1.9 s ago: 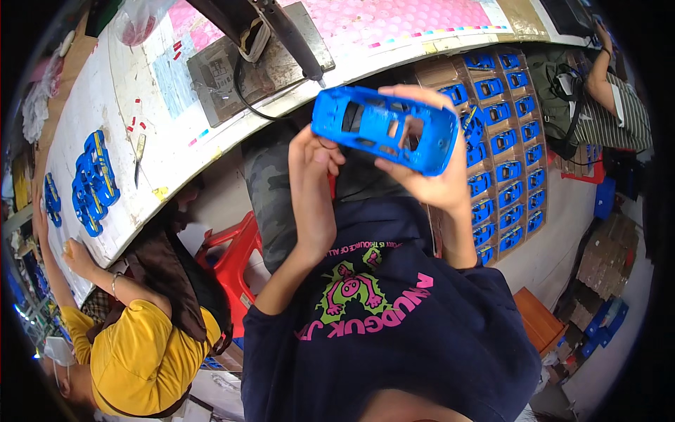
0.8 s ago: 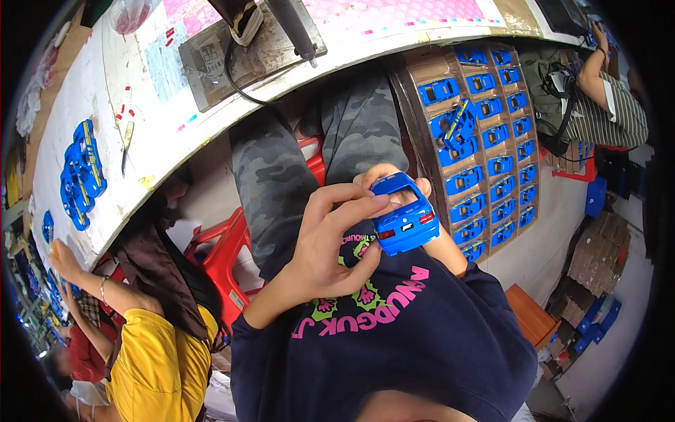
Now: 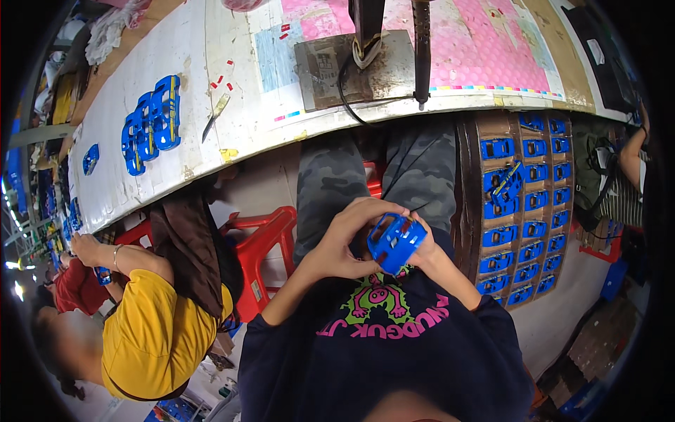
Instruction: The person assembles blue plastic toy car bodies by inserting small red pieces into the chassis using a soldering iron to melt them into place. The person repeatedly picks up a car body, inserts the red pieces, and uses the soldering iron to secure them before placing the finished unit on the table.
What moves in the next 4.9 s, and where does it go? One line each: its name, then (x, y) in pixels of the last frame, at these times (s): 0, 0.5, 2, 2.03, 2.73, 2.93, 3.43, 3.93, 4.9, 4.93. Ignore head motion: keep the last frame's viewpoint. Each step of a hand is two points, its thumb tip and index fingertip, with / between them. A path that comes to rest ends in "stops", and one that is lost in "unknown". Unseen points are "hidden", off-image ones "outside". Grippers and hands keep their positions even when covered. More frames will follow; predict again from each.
blue toy car body: (395, 242) (412, 264) (421, 259) (421, 259) (411, 258) (409, 249) (217, 141) (181, 92) (166, 108) (166, 108)
left hand: (388, 265)/(400, 210) (385, 260)/(425, 221) (398, 286)/(432, 223) (399, 283)/(432, 224) (397, 274)/(425, 229) (392, 270)/(421, 215) (175, 133)/(213, 102) (186, 83)/(171, 78) (200, 83)/(198, 81) (200, 81)/(198, 80)
right hand: (421, 212)/(373, 214) (424, 212)/(395, 219) (414, 213)/(385, 224) (414, 214)/(384, 224) (416, 215)/(384, 216) (407, 216)/(378, 214) (385, 218)/(334, 228) (373, 229)/(339, 232) (546, 139)/(530, 122) (560, 128)/(547, 111)

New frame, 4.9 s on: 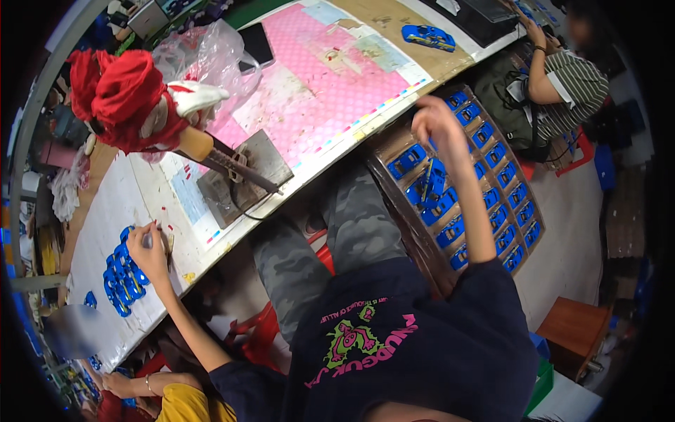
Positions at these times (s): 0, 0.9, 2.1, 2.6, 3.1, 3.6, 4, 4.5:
blue toy car body: (428, 38) (457, 107) (353, 307) (355, 313) (355, 316) (372, 295) (376, 296) (365, 276)
small red plastic piece: (158, 224) (193, 271) (324, 303) (322, 314) (348, 326) (372, 308) (375, 313) hidden
left hand: (151, 226)/(149, 225) (201, 270)/(204, 271) (315, 311)/(321, 296) (314, 316)/(318, 305) (341, 335)/(344, 304) (372, 324)/(350, 287) (368, 315)/(364, 313) (356, 289)/(337, 273)
right hand: (433, 111)/(417, 105) (485, 98)/(454, 93) (383, 321)/(343, 295) (384, 328)/(350, 305) (404, 326)/(354, 310) (421, 297)/(364, 294) (421, 297)/(366, 298) (397, 269)/(343, 257)

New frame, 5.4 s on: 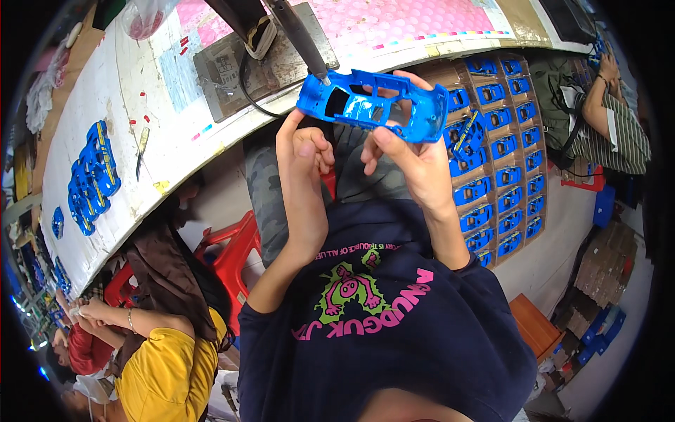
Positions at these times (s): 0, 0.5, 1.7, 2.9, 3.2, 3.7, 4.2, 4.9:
blue toy car body: (372, 104) (386, 96) (395, 107) (398, 107) (398, 111) (396, 157) (400, 177) (367, 200)
left hand: (303, 137)/(305, 109) (277, 120)/(312, 83) (275, 119)/(319, 77) (280, 117)/(323, 75) (286, 120)/(323, 80) (357, 197)/(337, 162) (394, 221)/(380, 187) (375, 219)/(342, 177)
right hand: (375, 133)/(400, 75) (363, 129)/(410, 55) (366, 140)/(420, 55) (367, 140)/(426, 55) (369, 142)/(421, 59) (474, 159)/(412, 127) (416, 152)/(401, 152) (388, 164)/(361, 174)

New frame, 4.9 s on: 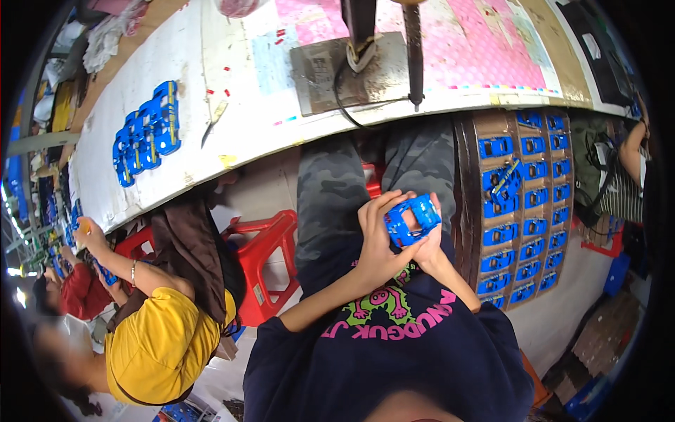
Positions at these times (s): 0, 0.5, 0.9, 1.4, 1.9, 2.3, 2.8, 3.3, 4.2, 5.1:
blue toy car body: (412, 220) (174, 122) (184, 97) (165, 116) stops
small red plastic piece: (227, 69) (227, 69) (227, 69) (227, 69) (232, 85) (239, 103) (258, 117) hidden hidden hidden
left hand: (417, 238)/(399, 193) (168, 113)/(150, 106) (194, 92)/(168, 78) (193, 94)/(187, 86) (225, 75)/(222, 75) (226, 106)/(233, 110) (247, 114)/(252, 121) (272, 140)/(273, 136) (343, 199)/(334, 195) (352, 207)/(349, 205)
right hand: (436, 192)/(412, 195) (391, 206)/(351, 210) (390, 209)/(356, 217) (376, 216)/(351, 226) (371, 219)/(351, 230) (361, 230)/(343, 237) (358, 235)/(341, 240) (360, 225)/(347, 232) (345, 193)/(334, 197) (564, 95)/(561, 84)

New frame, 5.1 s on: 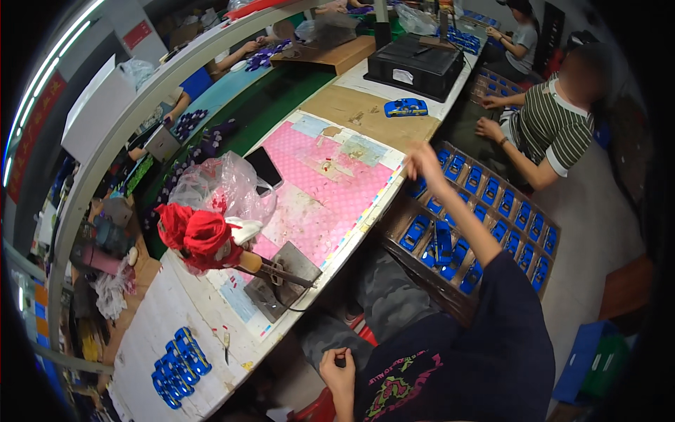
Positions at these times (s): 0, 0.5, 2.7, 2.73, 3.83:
blue toy car body: (406, 108) (410, 111) (363, 335) (363, 335) (341, 321)
left hand: (348, 352)/(345, 352) (356, 347)/(352, 348) (378, 354)/(371, 339) (379, 353)/(372, 338) (353, 333)/(343, 331)
right hand: (415, 151)/(409, 145) (421, 105)/(421, 111) (423, 348)/(383, 335) (424, 347)/(383, 334) (391, 300)/(362, 313)

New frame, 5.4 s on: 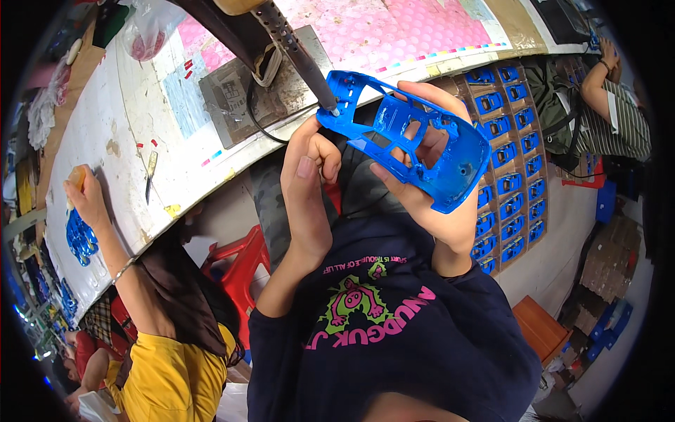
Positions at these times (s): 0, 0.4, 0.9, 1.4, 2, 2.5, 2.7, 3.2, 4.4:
blue toy car body: (406, 137) (403, 136) (403, 139) (404, 139) (405, 140) (404, 141) (402, 140) (387, 168) (369, 205)
left hand: (293, 155)/(324, 114) (291, 154)/(321, 110) (301, 157)/(319, 108) (303, 155)/(319, 107) (303, 155)/(321, 106) (301, 156)/(323, 107) (300, 151)/(328, 110) (345, 194)/(335, 166) (367, 238)/(358, 218)
right hand: (381, 163)/(404, 91) (381, 155)/(402, 85) (382, 161)/(403, 88) (384, 162)/(403, 89) (383, 162)/(406, 88) (381, 171)/(396, 98) (381, 172)/(394, 100) (384, 195)/(394, 141) (393, 184)/(364, 199)

